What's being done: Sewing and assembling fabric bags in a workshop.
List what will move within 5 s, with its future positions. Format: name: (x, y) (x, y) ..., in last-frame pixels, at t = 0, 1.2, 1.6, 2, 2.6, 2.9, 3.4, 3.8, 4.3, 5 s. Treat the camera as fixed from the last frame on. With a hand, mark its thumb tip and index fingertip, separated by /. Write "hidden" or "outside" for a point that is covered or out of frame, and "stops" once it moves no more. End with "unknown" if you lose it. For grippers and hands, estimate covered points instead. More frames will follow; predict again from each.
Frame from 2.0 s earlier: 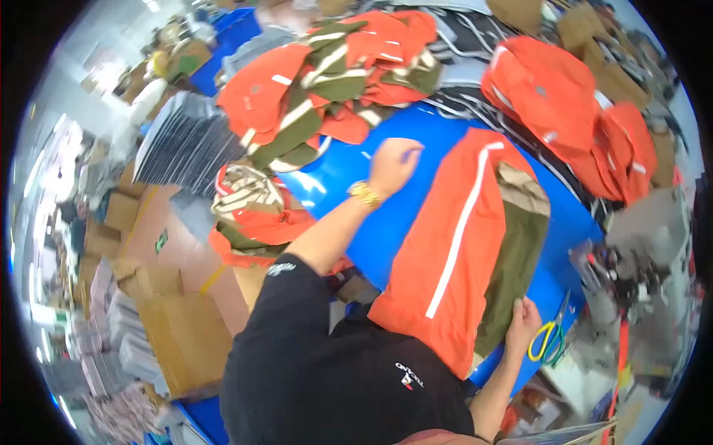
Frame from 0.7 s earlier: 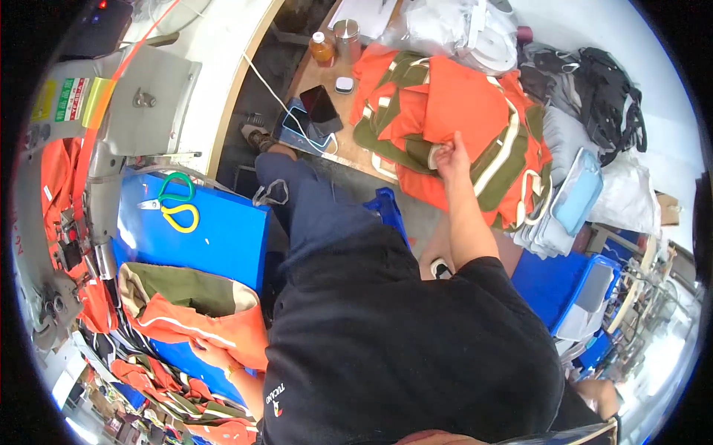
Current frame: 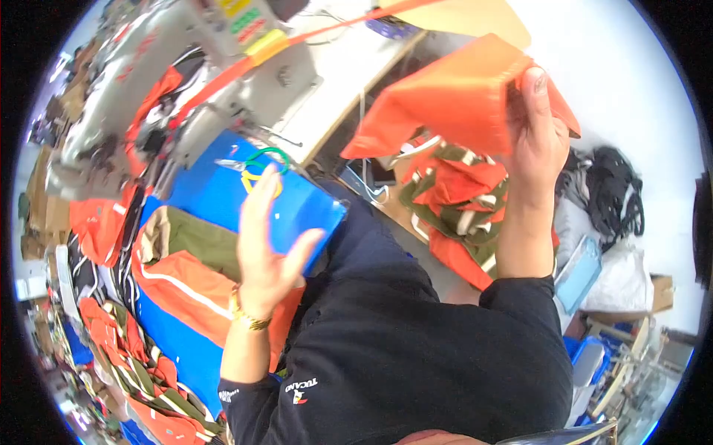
orange and olive bag body with white zipper: (206, 273) (252, 286) (199, 270) (201, 268) (172, 240) (166, 231) (151, 239) (154, 259) (152, 269) (150, 271)
orange fabric panel: (457, 98) (181, 306) (236, 306) (246, 305) (233, 300) (231, 297) (225, 298) (213, 306) (210, 311) (212, 313)
left hand: (314, 231)/(274, 177) (228, 325)/(216, 308) (227, 294)/(217, 285) (227, 287)/(219, 277) (219, 244)/(215, 241) (220, 245)/(212, 240) (198, 249)/(192, 248) (182, 280)/(179, 275) (178, 292)/(177, 286) (183, 291)/(178, 283)
right hand: (539, 79)/(503, 62) (255, 244)/(251, 235) (251, 238)/(249, 240) (250, 239)/(239, 234) (244, 269)/(264, 262) (245, 265)/(263, 262) (233, 261)/(241, 256) (232, 287)/(236, 277) (229, 292)/(235, 282) (229, 284)/(237, 277)

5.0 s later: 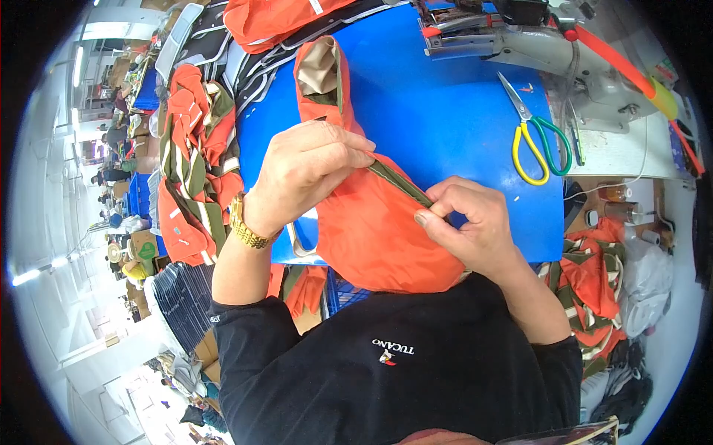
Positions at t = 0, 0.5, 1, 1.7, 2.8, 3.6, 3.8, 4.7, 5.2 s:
orange and olive bag body with white zipper: (329, 109) (332, 89) (340, 53) (322, 36) (431, 189) (445, 182) (442, 182) (413, 151) (426, 180)
orange fabric panel: (377, 228) (378, 222) (389, 197) (409, 143) (402, 95) (397, 88) (391, 84) (369, 69) (358, 75)
left hand: (358, 170)/(363, 160) (364, 155)/(379, 135) (388, 97)/(387, 94) (403, 34)/(406, 20) (438, 114)/(442, 77) (445, 155)/(457, 126) (444, 143)/(455, 117) (471, 269)/(455, 259) (427, 104)/(444, 65)
right hand: (423, 215)/(440, 218) (426, 207)/(441, 208) (438, 177)/(435, 171) (459, 108)/(454, 107) (454, 73)/(442, 63) (465, 158)/(453, 143) (464, 148)/(450, 136) (455, 167)/(450, 145) (450, 150)/(449, 117)

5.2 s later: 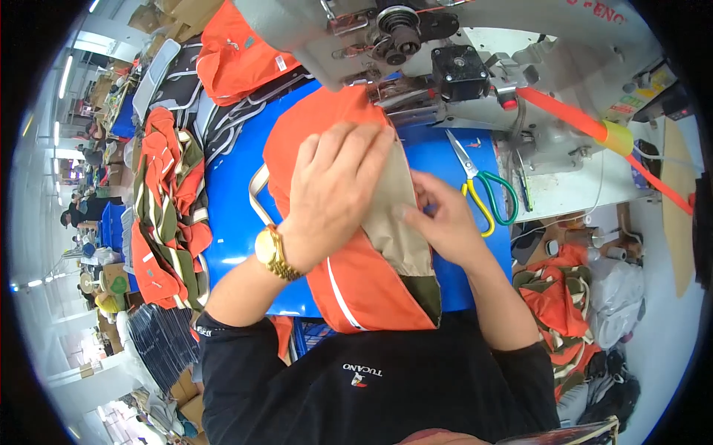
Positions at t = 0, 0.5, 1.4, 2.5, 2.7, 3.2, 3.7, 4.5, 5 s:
orange and olive bag body with white zipper: (373, 245) (373, 228) (377, 229) (395, 230) (389, 226) (402, 244) (404, 236) (405, 225) (393, 196)
orange fabric panel: (312, 145) (311, 141) (298, 139) (309, 151) (312, 151) (327, 167) (325, 161) (327, 160) (304, 143)
left hand: (373, 175)/(389, 138) (363, 147)/(382, 128) (359, 134)/(375, 117) (372, 153)/(376, 129) (344, 193)/(348, 176) (388, 215)/(382, 189) (384, 183)/(390, 166) (382, 196)/(392, 169) (368, 135)/(377, 113)
right hand: (398, 213)/(397, 180) (387, 176)/(379, 136) (385, 161)/(376, 120) (397, 180)/(388, 149) (400, 201)/(390, 173) (408, 232)/(397, 210) (404, 200)/(392, 169) (407, 210)/(397, 154) (395, 161)/(387, 118)

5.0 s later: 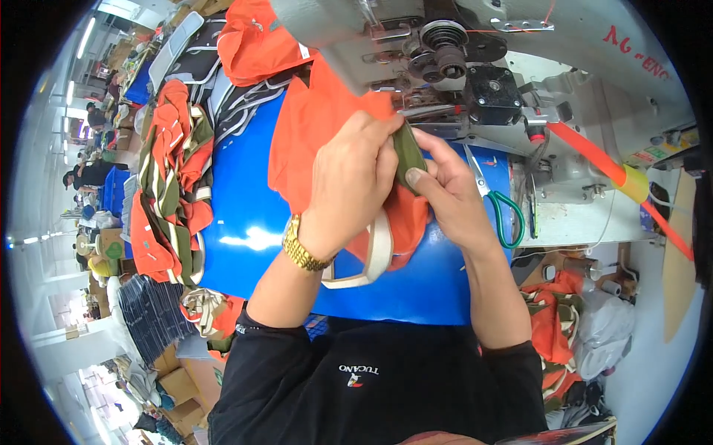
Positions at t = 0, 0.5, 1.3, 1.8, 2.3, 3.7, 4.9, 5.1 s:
orange and olive bag body with white zipper: (401, 206) (388, 208) (385, 244) (384, 236) (393, 246) (383, 234) (394, 250) (399, 246)
orange fabric panel: (317, 139) (331, 129) (324, 148) (337, 156) (329, 147) (317, 142) (318, 145) (323, 144)
left hand: (385, 141)/(397, 120) (345, 159)/(349, 151) (336, 183)/(332, 184) (429, 322)/(434, 282) (398, 191)/(395, 145) (375, 152)/(393, 133) (389, 146)/(400, 118) (374, 160)/(389, 128)
right hand: (408, 171)/(406, 126) (399, 193)/(423, 177) (402, 353)/(417, 341) (409, 178)/(388, 171) (413, 204)/(412, 172) (403, 165)/(394, 133) (401, 160)/(390, 136) (402, 177)/(390, 165)

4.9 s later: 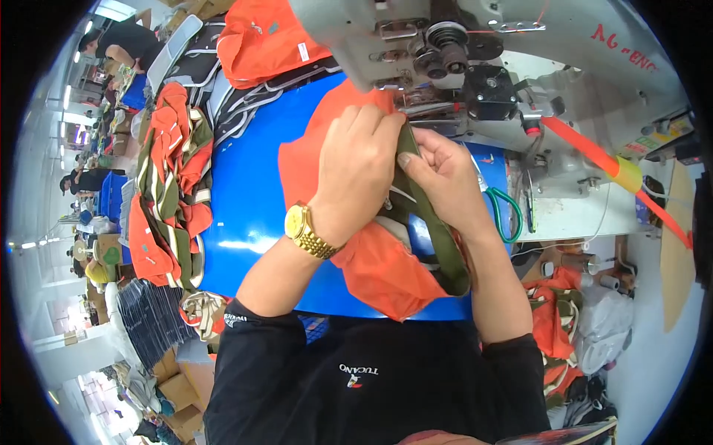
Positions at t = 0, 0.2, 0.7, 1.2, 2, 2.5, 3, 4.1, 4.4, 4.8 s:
orange and olive bag body with white zipper: (396, 245) (401, 241) (409, 258) (420, 247) (424, 229) (412, 224) (406, 211) (372, 214) (410, 252) (389, 232)
orange fabric panel: (317, 145) (323, 144) (331, 160) (345, 184) (344, 170) (335, 155) (320, 132) (333, 137) (333, 148) (334, 128)
left hand: (389, 143)/(399, 116) (375, 157)/(388, 125) (393, 179)/(398, 155) (389, 285)/(402, 272) (406, 242)/(420, 229) (400, 181)/(409, 171) (393, 157)/(404, 139) (397, 283)/(388, 281) (404, 237)/(427, 198) (364, 156)/(393, 128)
right hand: (401, 156)/(389, 134) (402, 173)/(389, 162) (418, 197)/(415, 192) (416, 288)/(419, 290) (422, 262)/(414, 260) (411, 210)/(408, 217) (403, 162)/(403, 169) (381, 258)/(396, 206) (410, 247)/(401, 216) (403, 217)/(415, 217)

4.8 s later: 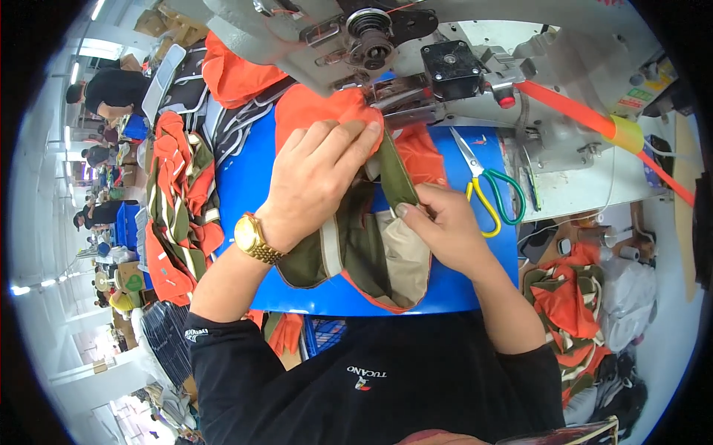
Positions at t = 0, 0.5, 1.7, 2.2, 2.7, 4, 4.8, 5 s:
orange and olive bag body with white zipper: (384, 228) (385, 220) (384, 204) (393, 202) (393, 207) (374, 195) (421, 252) (420, 247)
orange fabric panel: (323, 133) (317, 137) (301, 157) (307, 158) (308, 153) (300, 162) (333, 196) (332, 186)
left hand: (348, 157)/(371, 124) (368, 152)/(377, 128) (363, 143)/(369, 124) (368, 165)/(376, 139) (363, 175)/(377, 145) (316, 234)/(317, 216) (390, 250)/(407, 225) (397, 250)/(408, 232)
right hand: (398, 211)/(412, 210) (410, 200)/(415, 208) (395, 147)/(387, 141) (400, 149)/(391, 135) (392, 151)/(394, 158) (412, 214)/(426, 206) (417, 259)/(419, 229) (412, 257)/(430, 258)

